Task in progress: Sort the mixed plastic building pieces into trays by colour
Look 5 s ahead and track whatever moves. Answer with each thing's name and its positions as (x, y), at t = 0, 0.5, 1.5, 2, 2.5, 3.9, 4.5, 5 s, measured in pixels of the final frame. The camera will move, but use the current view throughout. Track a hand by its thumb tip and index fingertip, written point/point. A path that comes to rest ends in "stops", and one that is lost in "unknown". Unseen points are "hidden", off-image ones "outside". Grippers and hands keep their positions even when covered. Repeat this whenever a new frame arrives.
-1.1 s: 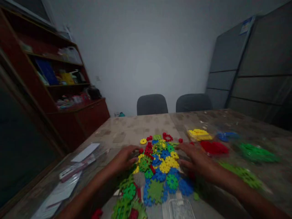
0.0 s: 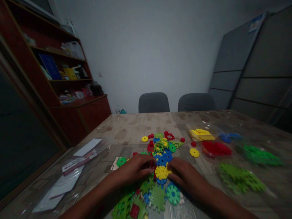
yellow gear discs: (167, 170) (172, 170) (176, 171) (178, 162) (172, 175) (200, 132) stops
yellow gear disc: (161, 172) (163, 177) (161, 181) (162, 181) (161, 174) hidden hidden hidden
left hand: (153, 172)/(158, 168) (159, 181)/(160, 175) (162, 190)/(161, 178) (164, 185)/(158, 180) (163, 177)/(160, 179) (154, 160)/(155, 162) (141, 170)/(146, 165) (148, 166)/(155, 163)
right hand: (170, 176)/(169, 174) (174, 178)/(171, 170) (177, 172)/(175, 172) (178, 162)/(177, 163) (172, 173)/(172, 176) (205, 130)/(201, 129) (185, 171)/(182, 177) unknown

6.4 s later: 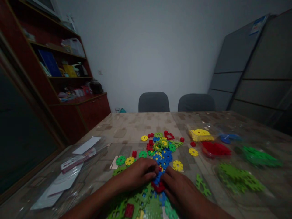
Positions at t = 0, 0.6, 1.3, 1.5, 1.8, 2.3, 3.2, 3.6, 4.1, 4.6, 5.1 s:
small red connector pieces: (159, 187) (185, 149) hidden hidden hidden hidden hidden hidden hidden hidden hidden
bunch of blue gear discs: (187, 186) (187, 186) (187, 186) (187, 186) (187, 186) (187, 186) (187, 186) (187, 184) (189, 177) (187, 184) (181, 181)
red stick piece: (159, 190) (159, 196) stops
left hand: (153, 176)/(156, 178) (153, 175)/(155, 178) (142, 164)/(145, 162) (130, 173)/(138, 159) (137, 198)/(149, 174) (153, 177)/(154, 173) (157, 183)/(156, 178) (159, 184)/(159, 176) (155, 187)/(158, 177) (155, 191)/(157, 177) (156, 182)/(156, 179)
right hand: (163, 189)/(155, 183) (189, 153)/(186, 154) (206, 146)/(199, 144) (186, 188)/(173, 173) outside/(155, 193) (167, 187)/(164, 173) (179, 168)/(180, 169) (191, 183)/(186, 179) (191, 179)/(184, 175) (199, 195)/(189, 177) (189, 186)/(181, 175)

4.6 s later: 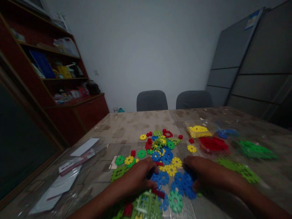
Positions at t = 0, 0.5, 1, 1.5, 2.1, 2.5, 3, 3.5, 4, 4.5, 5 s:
bunch of blue gear discs: (186, 180) (180, 177) (170, 174) (169, 177) (217, 122) (231, 127) stops
blue gear disc: (157, 179) (157, 180) (163, 177) hidden hidden hidden hidden hidden hidden hidden hidden
stack of blue gear discs: hidden hidden hidden hidden hidden hidden (167, 156) (168, 157) (174, 164) (179, 187) (184, 179)
blue gear disc: hidden hidden hidden hidden hidden hidden (156, 156) (154, 158) (153, 169) (147, 173) (151, 172)
left hand: (155, 189)/(156, 175) (155, 180)/(156, 177) (158, 178)/(160, 173) (161, 182)/(161, 175) (159, 163)/(157, 160) (155, 159)/(154, 158) (147, 163)/(151, 157) (154, 171)/(159, 160) (152, 177)/(151, 166) (145, 174)/(150, 169) (148, 182)/(153, 169)
right hand: (198, 190)/(187, 174) (188, 182)/(179, 172) (178, 179)/(174, 172) (175, 182)/(166, 175) (217, 124)/(214, 120) unknown

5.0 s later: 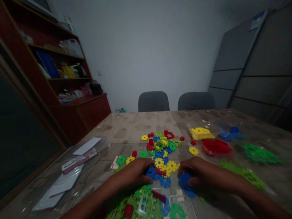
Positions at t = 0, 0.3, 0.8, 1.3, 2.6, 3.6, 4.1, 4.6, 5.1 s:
stack of blue gear discs: (186, 181) (190, 187) (182, 176) (171, 175) (233, 131) (229, 135) (229, 135) hidden hidden
blue gear disc: (152, 173) (151, 173) (149, 167) (161, 175) hidden hidden hidden hidden hidden
red stick piece: (161, 173) (161, 173) (161, 173) (161, 173) (161, 173) (161, 173) (156, 184) (159, 183) (162, 183)
left hand: (149, 183)/(154, 170) (150, 183)/(151, 173) (151, 169)/(151, 168) (157, 181)/(160, 174) (157, 170)/(159, 170) (126, 187)/(137, 177) (128, 195)/(138, 183) (129, 198)/(136, 185) (133, 185)/(137, 184)
right hand: (193, 185)/(182, 178) (200, 196)/(186, 181) (186, 181)/(176, 177) (173, 179)/(165, 172) (234, 122)/(230, 124) (167, 183)/(159, 178) (167, 183)/(162, 185) (161, 204)/(156, 193) (171, 183)/(167, 184)

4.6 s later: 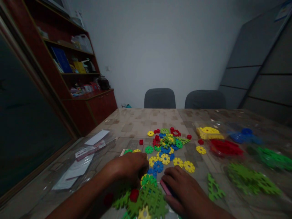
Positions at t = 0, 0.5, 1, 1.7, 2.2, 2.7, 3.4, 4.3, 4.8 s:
red stick piece: (168, 178) (170, 178) (170, 171) (172, 175) (175, 164) (172, 169) (167, 177) (223, 135) hidden
small red cube: (141, 142) (141, 142) (141, 142) (142, 142) (157, 150) (175, 176) (171, 181) (226, 134) hidden
left hand: (136, 188)/(143, 177) (140, 177)/(143, 176) (147, 170)/(152, 171) (139, 147)/(145, 142) (154, 155)/(157, 151) (164, 172)/(168, 171) (158, 171)/(159, 171) (156, 171)/(158, 173) (154, 165)/(157, 168)
right hand: (167, 197)/(162, 187) (177, 179)/(173, 180) (174, 174)/(170, 175) (176, 179)/(173, 179) (175, 169)/(174, 168) (174, 173)/(170, 172) (169, 191)/(166, 179) (222, 136)/(221, 138) (200, 154)/(192, 150)

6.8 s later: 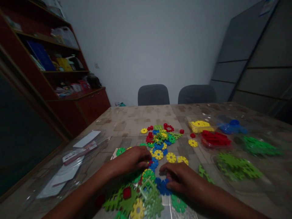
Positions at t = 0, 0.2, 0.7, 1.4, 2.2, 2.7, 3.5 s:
few blue gear discs: (167, 184) (170, 170) (166, 186) (159, 217) (205, 135) (234, 126) (234, 126)
left hand: (149, 165)/(152, 163) (149, 165)/(151, 163) (148, 166)/(151, 165) (148, 165)/(151, 163) (148, 164)/(150, 165) (149, 164)/(150, 165) (145, 158)/(150, 155)
right hand: (171, 186)/(162, 178) (171, 173)/(164, 166) (170, 191)/(167, 181) outside (206, 137)/(203, 134) (250, 118)/(247, 115) outside

